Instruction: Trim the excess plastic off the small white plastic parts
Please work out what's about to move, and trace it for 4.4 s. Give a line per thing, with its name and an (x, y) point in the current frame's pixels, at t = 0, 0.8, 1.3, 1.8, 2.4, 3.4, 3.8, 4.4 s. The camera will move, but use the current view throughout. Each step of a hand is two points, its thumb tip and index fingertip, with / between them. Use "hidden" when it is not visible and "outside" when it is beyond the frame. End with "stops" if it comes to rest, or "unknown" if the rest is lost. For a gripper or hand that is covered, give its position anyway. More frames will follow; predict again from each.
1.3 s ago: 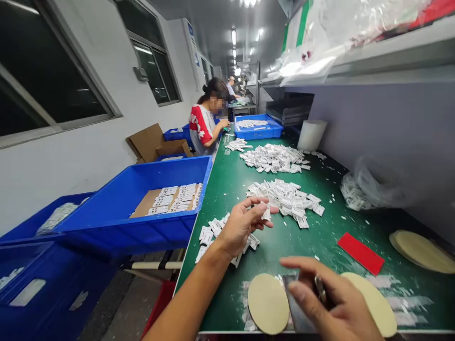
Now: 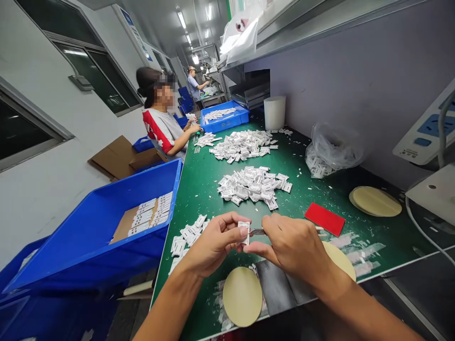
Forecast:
small metal trimming knife: (258, 231) (258, 240) (267, 237) (258, 238) (257, 237) (277, 251) (278, 239) (292, 246)
small white plastic part: (244, 232) (241, 230) (243, 229) (246, 237) (246, 237) (225, 222) hidden hidden
small white plastic part: hidden hidden hidden hidden hidden hidden (233, 199) (258, 242)
left hand: (248, 231)/(249, 226) (247, 228)/(246, 222) (246, 227)/(250, 215) (247, 227)/(249, 224) (248, 230)/(251, 226) (228, 223)/(236, 224) (239, 205)/(234, 202) (255, 229)/(253, 239)
right hand: (247, 250)/(269, 236) (247, 248)/(269, 249) (254, 231)/(253, 243) (247, 256)/(263, 241) (248, 252)/(266, 242) (258, 256)/(278, 258) (268, 236)/(283, 250) (272, 240)/(260, 237)

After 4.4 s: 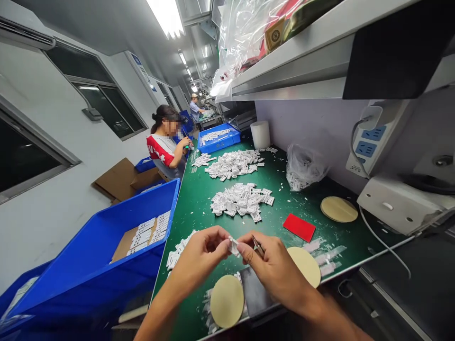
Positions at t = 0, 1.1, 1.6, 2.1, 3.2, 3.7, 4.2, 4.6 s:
small metal trimming knife: (258, 248) (243, 280) (224, 292) (223, 328) outside outside outside outside
small white plastic part: (234, 247) (190, 285) (188, 309) outside outside outside outside outside
left hand: (232, 236)/(232, 246) (193, 291)/(194, 270) (196, 310)/(178, 311) outside outside outside outside outside
right hand: (242, 243)/(236, 243) (226, 272)/(220, 316) (194, 308)/(192, 304) (212, 340)/(201, 319) outside outside outside outside

